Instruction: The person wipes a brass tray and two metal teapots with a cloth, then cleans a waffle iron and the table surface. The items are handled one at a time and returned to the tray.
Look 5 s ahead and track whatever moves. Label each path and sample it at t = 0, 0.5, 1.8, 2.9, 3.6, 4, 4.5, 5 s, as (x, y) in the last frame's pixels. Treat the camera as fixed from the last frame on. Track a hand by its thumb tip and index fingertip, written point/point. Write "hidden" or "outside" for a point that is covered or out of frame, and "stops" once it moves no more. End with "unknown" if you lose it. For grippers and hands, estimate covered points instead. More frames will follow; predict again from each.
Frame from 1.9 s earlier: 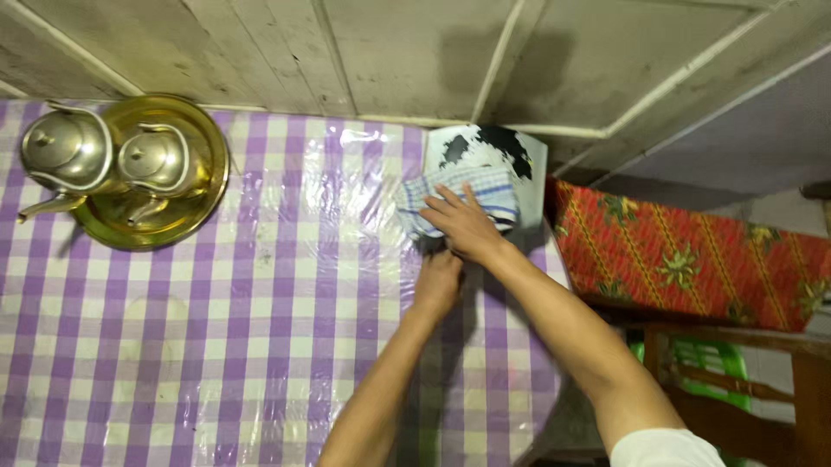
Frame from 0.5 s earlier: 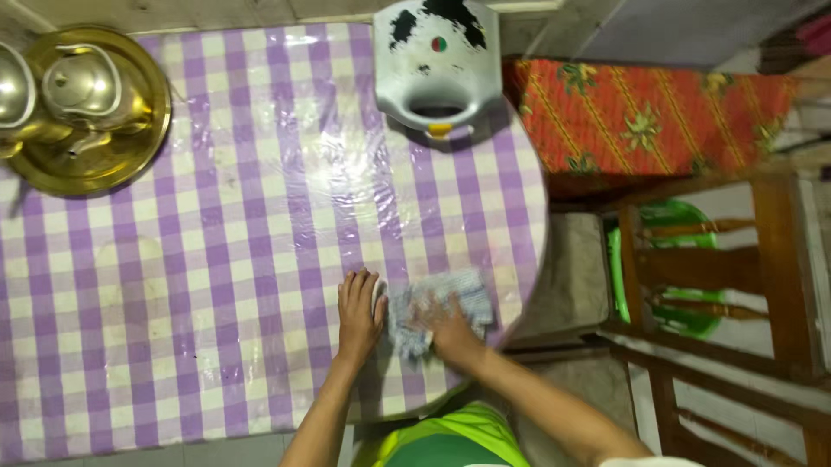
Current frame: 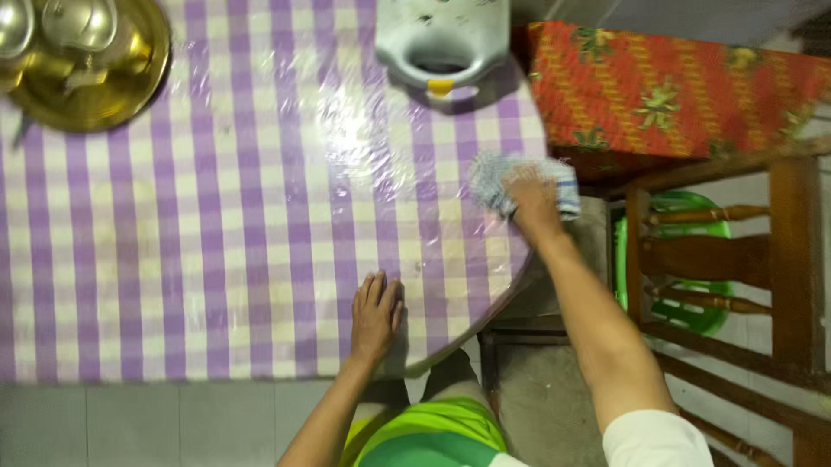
blue and white checked cloth: (523, 187) (395, 335) (398, 192) (384, 208) (255, 205) (344, 179) (169, 184) (296, 207)
left hand: (400, 302)/(395, 278) (344, 327)/(331, 311) (312, 362)/(291, 350) (413, 221)/(415, 192) (290, 198)/(262, 175) (361, 184)/(361, 161) (195, 175)/(173, 156) (322, 210)/(311, 186)
right hand: (513, 208)/(503, 181) (392, 365)/(371, 357) (398, 212)/(374, 184) (441, 206)/(439, 185) (433, 211)/(433, 189) (345, 252)/(346, 225) (346, 247)/(350, 223) (350, 244)/(351, 222)

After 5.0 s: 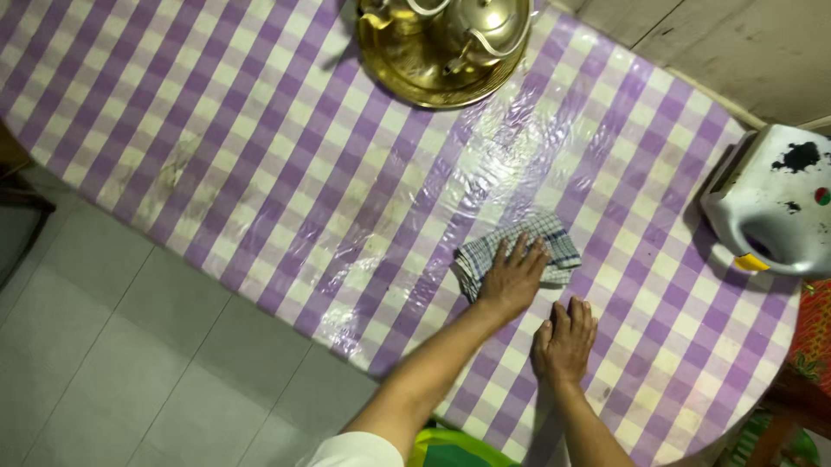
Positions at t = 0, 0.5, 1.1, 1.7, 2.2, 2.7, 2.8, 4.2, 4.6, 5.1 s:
blue and white checked cloth: (517, 259) (336, 270) (420, 315) (424, 382) (479, 362) (302, 285) (310, 272) (345, 132) (239, 135) (403, 199)
left hand: (548, 283)/(543, 250) (354, 278)/(340, 256) (458, 325)/(430, 303) (431, 406)/(431, 388) (494, 385)/(502, 353) (321, 292)/(303, 269) (337, 279)/(325, 258) (354, 126)/(354, 101) (273, 135)/(258, 118) (413, 210)/(428, 190)
right hand: (546, 324)/(558, 304) (549, 314)/(560, 293) (548, 310)/(561, 288) (559, 312)/(564, 286) (533, 371)/(533, 350) (450, 348)/(446, 322) (440, 344)/(437, 318) (410, 297)/(407, 273) (340, 287)/(339, 262) (317, 307)/(312, 281)

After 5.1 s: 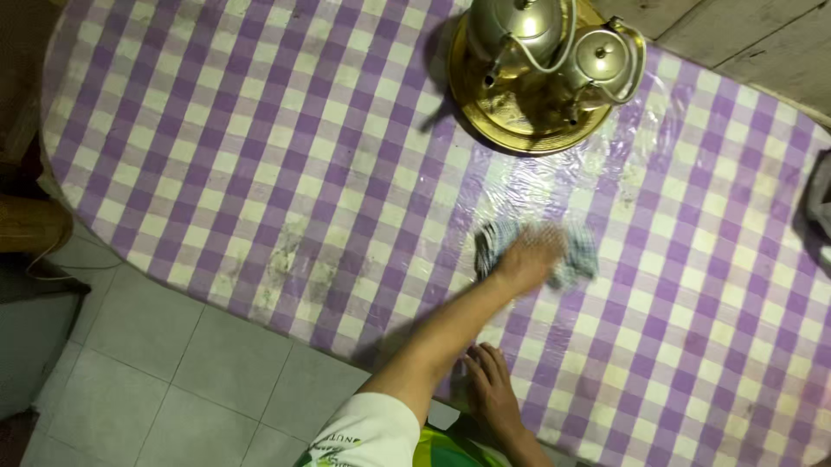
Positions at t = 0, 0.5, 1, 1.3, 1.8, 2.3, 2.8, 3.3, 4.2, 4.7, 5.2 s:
blue and white checked cloth: (534, 253) (277, 189) (410, 234) (509, 311) (500, 336) (512, 318) (515, 310) (313, 316) (354, 316) (409, 297) (456, 211)
left hand: (551, 265)/(561, 241) (292, 184)/(267, 159) (441, 247)/(427, 219) (522, 334)/(537, 306) (434, 380)/(432, 348) (374, 406)/(367, 381) (321, 386)/(316, 360) (261, 363)/(255, 336) (289, 341)/(285, 312) (351, 346)/(355, 313) (411, 267)/(419, 226)
right hand: (475, 384)/(467, 358) (456, 369)/(446, 342) (456, 384)/(449, 358) (508, 408)/(509, 387) (473, 370)/(474, 324) (503, 342)/(506, 313) (494, 311)/(507, 284) (299, 333)/(285, 306) (338, 335)/(334, 301) (401, 321)/(389, 286) (454, 225)/(440, 196)

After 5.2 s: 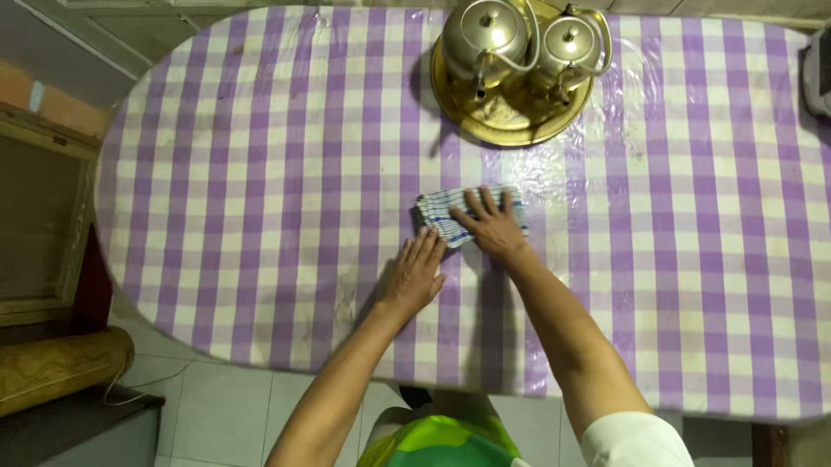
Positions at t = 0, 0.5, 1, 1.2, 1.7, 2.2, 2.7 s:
blue and white checked cloth: (470, 215) (445, 210) (410, 188) (324, 172) (160, 206) (371, 200) (166, 211)
left hand: (445, 276)/(442, 237) (453, 258)/(477, 217) (432, 195)/(438, 169) (342, 169)/(340, 144) (186, 192)/(169, 176) (388, 209)/(394, 185) (188, 192)/(172, 178)
right hand: (472, 228)/(451, 206) (489, 285)/(495, 254) (426, 312)/(421, 280) (396, 305)/(391, 277) (314, 283)/(307, 259) (345, 315)/(340, 288) (329, 314)/(321, 288)

